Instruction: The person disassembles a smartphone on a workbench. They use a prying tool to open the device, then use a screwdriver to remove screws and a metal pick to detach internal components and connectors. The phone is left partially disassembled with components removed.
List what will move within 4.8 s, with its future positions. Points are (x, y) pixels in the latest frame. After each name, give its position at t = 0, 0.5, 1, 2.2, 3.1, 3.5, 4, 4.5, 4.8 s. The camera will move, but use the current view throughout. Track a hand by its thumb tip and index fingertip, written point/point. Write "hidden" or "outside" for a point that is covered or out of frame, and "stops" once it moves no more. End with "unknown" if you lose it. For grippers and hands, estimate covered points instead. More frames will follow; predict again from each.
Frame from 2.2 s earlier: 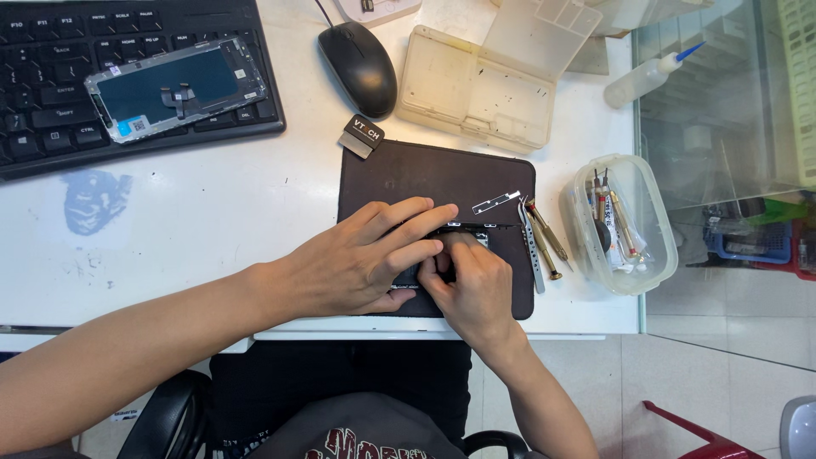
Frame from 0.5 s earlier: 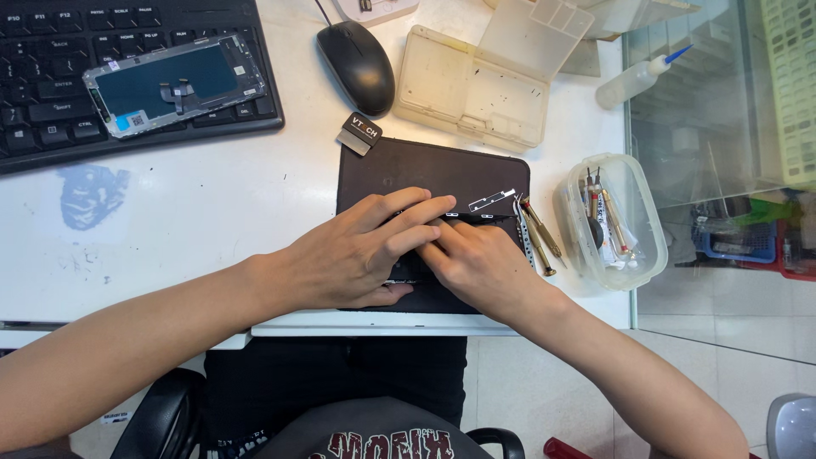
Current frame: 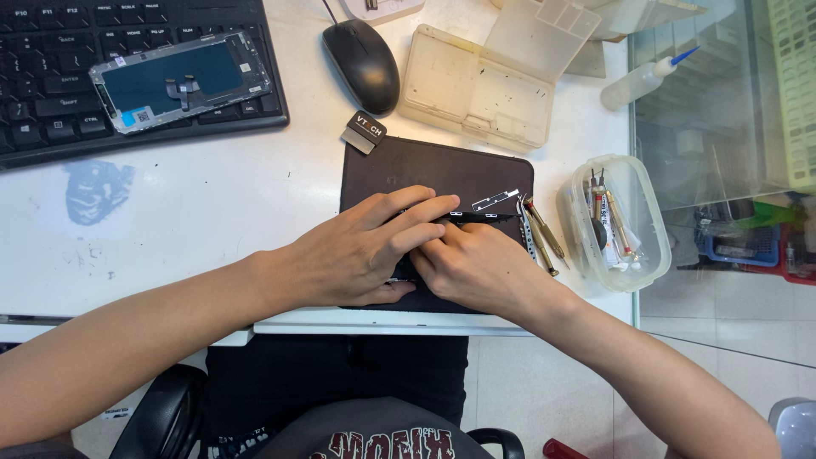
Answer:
right hand: (440, 257)/(439, 246) (451, 256)/(442, 242) (458, 252)/(451, 240) (438, 273)/(437, 266) (451, 270)/(448, 259) (455, 255)/(453, 253) (445, 266)/(443, 256) (445, 267)/(444, 256) (472, 266)/(457, 238)

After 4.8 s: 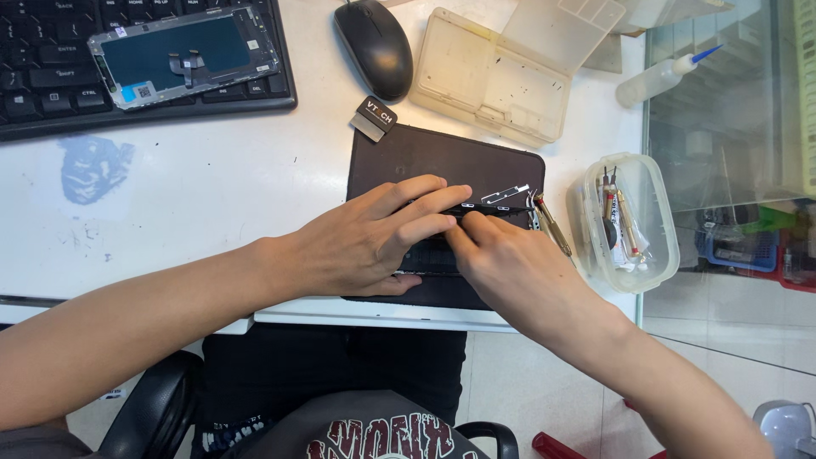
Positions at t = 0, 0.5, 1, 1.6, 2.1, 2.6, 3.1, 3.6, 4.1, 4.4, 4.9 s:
phone display assembly with black backing: (468, 209) (470, 210) (470, 211) (469, 212) (469, 213) (470, 211) (471, 209) (470, 210) (467, 204) (469, 201) (452, 189)
left hand: (425, 284)/(454, 222) (428, 286)/(454, 220) (427, 285)/(454, 222) (427, 284)/(455, 222) (431, 286)/(456, 222) (428, 280)/(457, 223) (427, 286)/(457, 220) (426, 285)/(458, 219) (424, 289)/(453, 210) (424, 293)/(454, 201) (430, 229)/(431, 129)
right hand: (481, 263)/(468, 235) (418, 242)/(440, 256) (417, 249)/(439, 260) (417, 248)/(434, 261) (414, 247)/(425, 252) (408, 247)/(419, 248) (406, 245)/(416, 244) (414, 239)/(421, 240) (425, 243)/(423, 235) (506, 208)/(505, 195) (484, 180)/(482, 154)

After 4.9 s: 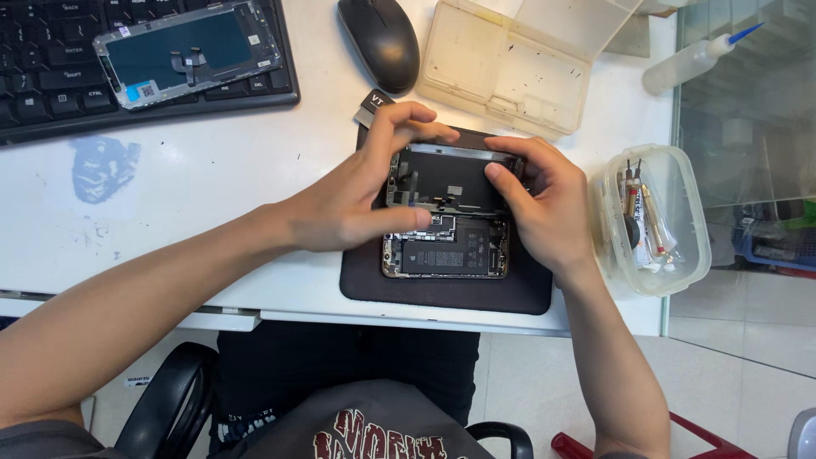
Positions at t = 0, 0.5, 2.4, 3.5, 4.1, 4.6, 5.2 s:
phone display assembly with black backing: (454, 179) (485, 200) (462, 268) (446, 274) (445, 279) stops
brass screwdriver with red band: hidden hidden (607, 225) (581, 214) (609, 254) (509, 179) (488, 199)
left hand: (427, 221)/(429, 114) (398, 188)/(400, 113) (273, 183)/(277, 114) (431, 289)/(425, 211) (427, 290)/(422, 212) (425, 294)/(433, 218) (428, 297)/(438, 237)
right hand: (488, 168)/(487, 141) (544, 186)/(532, 164) (597, 256)/(607, 241) (584, 231)/(595, 211) (600, 251)/(615, 236) (478, 203)/(530, 142) (464, 225)/(501, 171)

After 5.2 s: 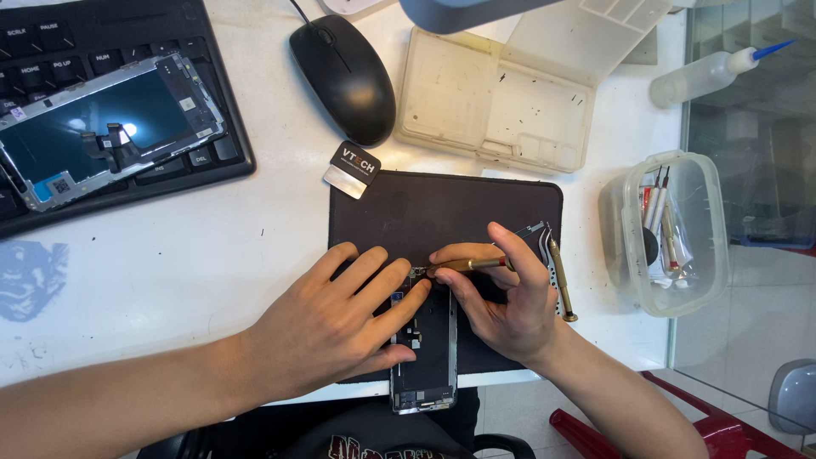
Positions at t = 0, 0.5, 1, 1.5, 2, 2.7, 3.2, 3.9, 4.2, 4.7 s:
brass screwdriver with red band: (474, 264) (436, 276) (419, 278) (420, 274) hidden hidden (434, 282) (432, 283) (502, 269) (507, 270)
left hand: (410, 367)/(418, 293) (409, 367)/(396, 307) (410, 367)/(406, 298) (409, 367)/(404, 296) (409, 365)/(398, 303) (411, 367)/(402, 303) (413, 365)/(415, 289) (413, 364)/(418, 283) stops
right hand: (447, 280)/(489, 234) (427, 303)/(422, 282) (439, 315)/(428, 290) (449, 315)/(442, 293) (439, 314)/(405, 268) (440, 314)/(411, 262) (445, 301)/(412, 240) (441, 295)/(407, 239) (492, 284)/(516, 221) (488, 275)/(528, 240)

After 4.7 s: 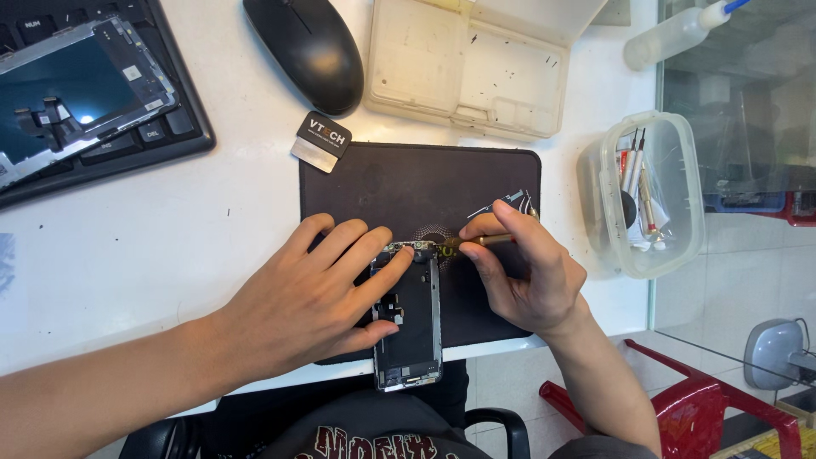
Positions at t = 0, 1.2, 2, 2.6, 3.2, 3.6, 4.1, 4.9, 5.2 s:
brass screwdriver with red band: (485, 240) (443, 249) (512, 247) (468, 191) (462, 184) (490, 211) (530, 249) (488, 263) (490, 266)
right hand: (467, 247)/(503, 206) (445, 271)/(427, 220) (497, 258)/(502, 229) (478, 214)/(432, 174) (484, 219)/(459, 173) (480, 226)/(451, 173) (516, 255)/(572, 210) (476, 271)/(509, 245) (479, 276)/(512, 251)

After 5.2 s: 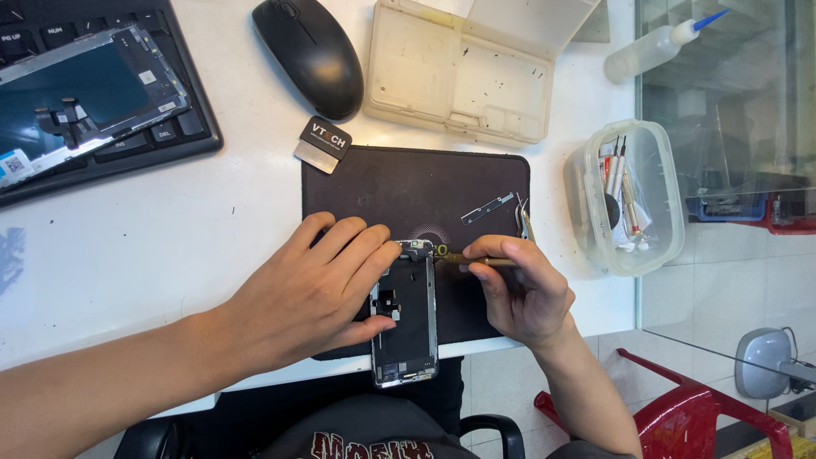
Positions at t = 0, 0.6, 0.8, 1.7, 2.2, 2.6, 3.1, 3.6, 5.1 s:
brass screwdriver with red band: (485, 260) (454, 266) (442, 256) (446, 260) (448, 262) (455, 262) (504, 230) hidden (460, 259)
right hand: (475, 271)/(505, 244) (439, 275)/(470, 265) (439, 275)/(466, 268) (449, 281)/(439, 249) (457, 286)/(430, 232) (458, 281)/(444, 231) (499, 239)/(493, 210) (467, 237)/(438, 192) (431, 253)/(431, 223)

